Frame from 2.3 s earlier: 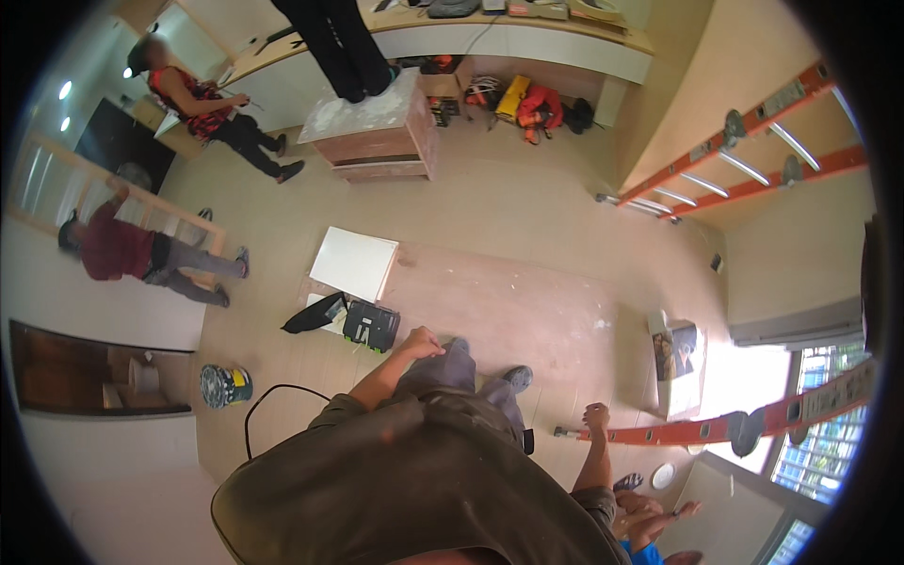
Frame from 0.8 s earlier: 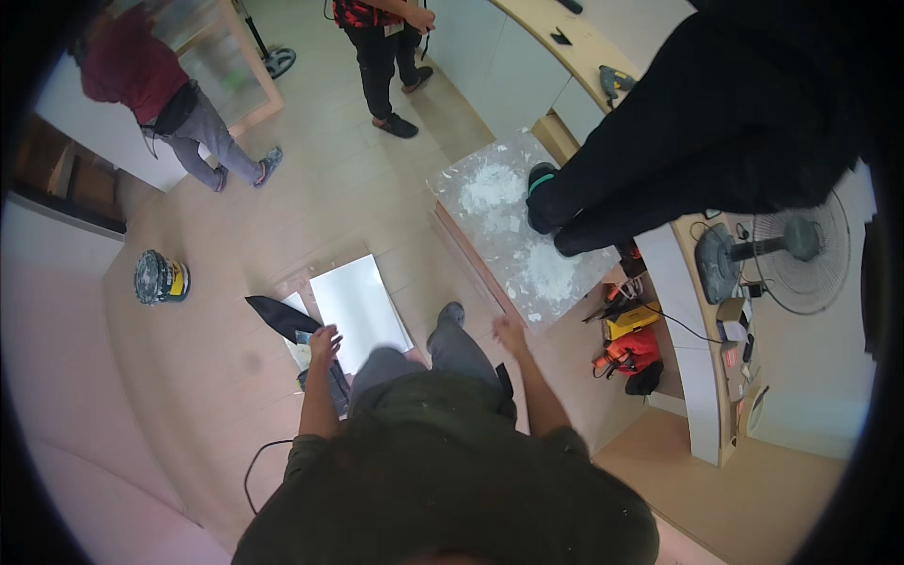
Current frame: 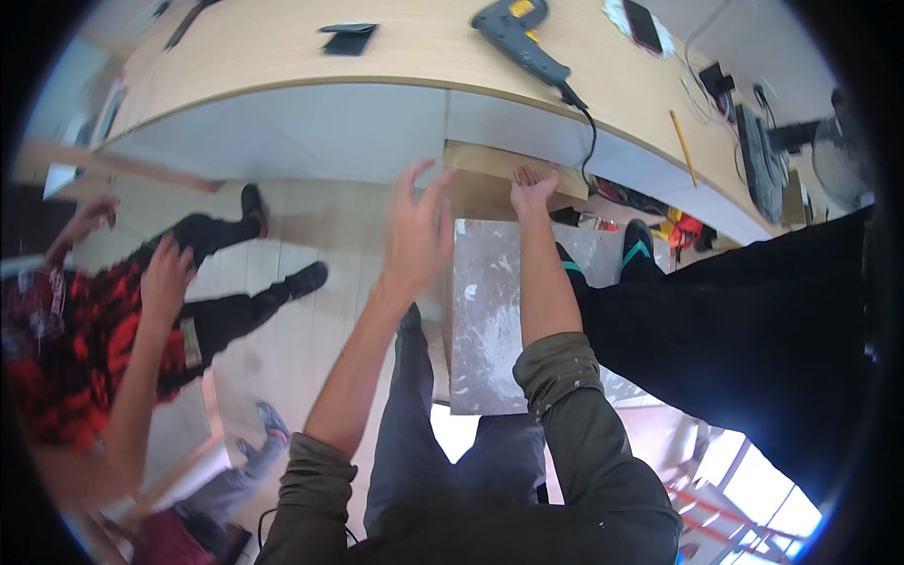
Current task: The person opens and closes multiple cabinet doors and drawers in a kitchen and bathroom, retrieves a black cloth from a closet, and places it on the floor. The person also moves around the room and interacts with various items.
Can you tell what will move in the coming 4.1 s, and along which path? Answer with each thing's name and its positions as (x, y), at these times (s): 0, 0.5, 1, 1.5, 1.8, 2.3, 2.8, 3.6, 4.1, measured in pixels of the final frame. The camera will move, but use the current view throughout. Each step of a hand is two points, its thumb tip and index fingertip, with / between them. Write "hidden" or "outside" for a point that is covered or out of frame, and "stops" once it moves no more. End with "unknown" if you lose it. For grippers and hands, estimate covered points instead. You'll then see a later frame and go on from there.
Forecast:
wide white desk drawer: (565, 144) (574, 146) (567, 161) (555, 149) (624, 160) (635, 153) (571, 129) stops
left hand: (445, 207)/(452, 175) (493, 143)/(515, 108) (499, 149)/(512, 114) (499, 129)/(506, 112) (506, 128)/(507, 119) (509, 141)/(510, 124) (440, 259)/(442, 236) (481, 422)/(476, 416) (477, 421)/(464, 411)
right hand: (550, 165)/(534, 164) (570, 162)/(565, 160) (554, 178)/(558, 176) (556, 181)/(560, 175) (563, 182)/(562, 174) (567, 186)/(568, 180) (560, 194)/(571, 185) (511, 409)/(509, 400) (509, 487)/(509, 492)

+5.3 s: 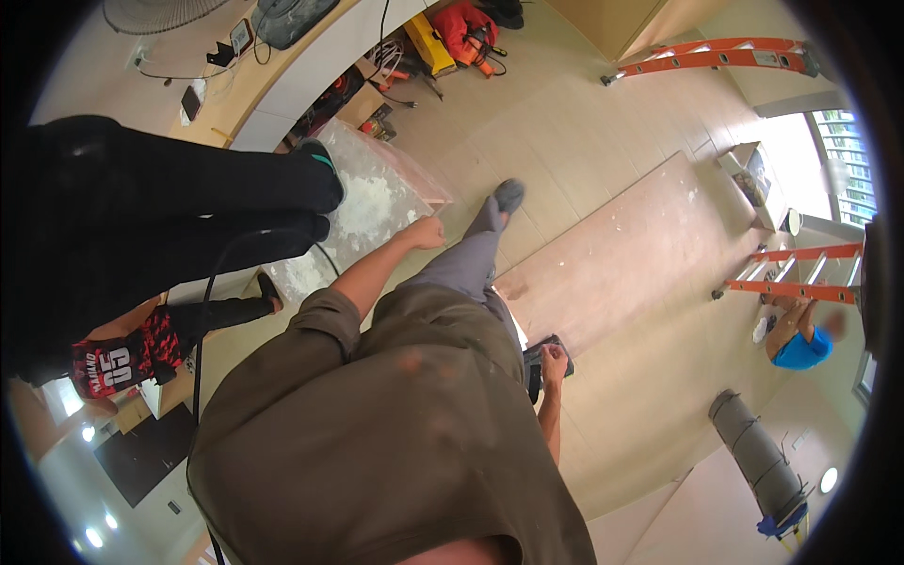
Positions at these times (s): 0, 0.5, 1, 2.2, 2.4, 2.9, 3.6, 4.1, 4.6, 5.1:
orange folding ladder: (756, 56) (756, 56) (756, 56) hidden hidden hidden (793, 59) (799, 64) stops
left hand: (441, 242)/(438, 239) (538, 137)/(534, 135) (743, 84)/(742, 83) unknown
right hand: (544, 346)/(544, 349) (634, 314)/(631, 318) (675, 280)/(671, 282) (780, 108)/(776, 111) unknown

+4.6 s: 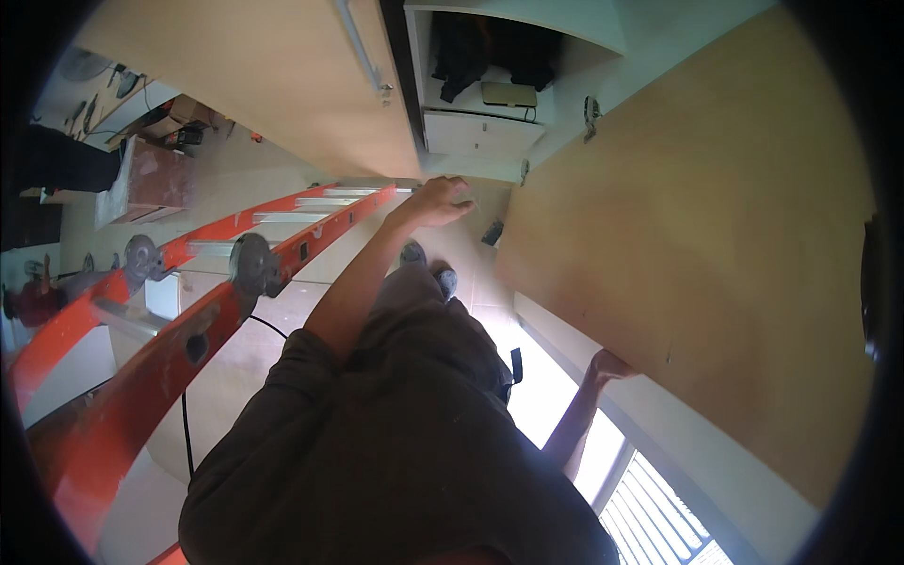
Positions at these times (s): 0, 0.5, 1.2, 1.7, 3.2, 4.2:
wooden wardrobe door: (692, 240) (665, 263) stops
small white drawer: (480, 138) (480, 138) (481, 158) (479, 176) (479, 126) (484, 135)
black cloth: hidden hidden (470, 102) (470, 102) (385, 292) (382, 346)
left hand: (472, 208)/(465, 189) (429, 237)/(424, 231) (435, 225)/(431, 222) (453, 205)/(437, 189) (362, 360)/(353, 353) (376, 358)/(362, 346)
right hand: (644, 357)/(650, 335) (463, 195)/(469, 196) (495, 154)/(480, 167) (476, 165)/(486, 162) (475, 145)/(474, 145) (552, 333)/(568, 313)

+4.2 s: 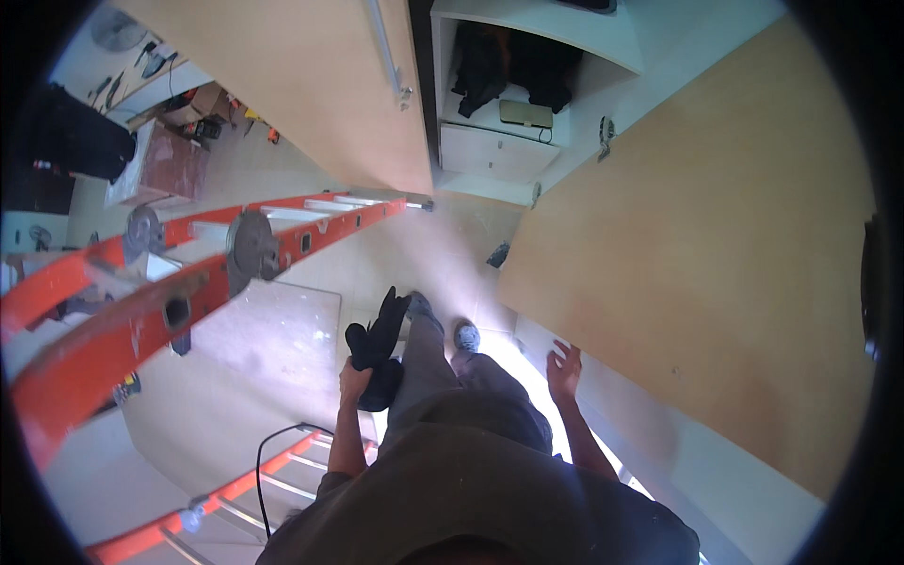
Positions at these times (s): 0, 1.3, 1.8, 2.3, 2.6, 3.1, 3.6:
black cloth: (377, 353) (323, 453) (269, 410) (218, 382) (166, 372) (92, 425) (78, 458)
left hand: (370, 368)/(357, 355) (328, 407)/(321, 411) (299, 401)/(311, 395) (259, 381)/(271, 388) (205, 364)/(211, 360) (138, 417)/(137, 416) (103, 447)/(104, 446)
right hand: (554, 356)/(571, 336) (437, 315)/(429, 301) (395, 336)/(396, 333) (283, 312)/(287, 312) (237, 314)/(241, 310) (122, 386)/(115, 384) (111, 442)/(111, 440)

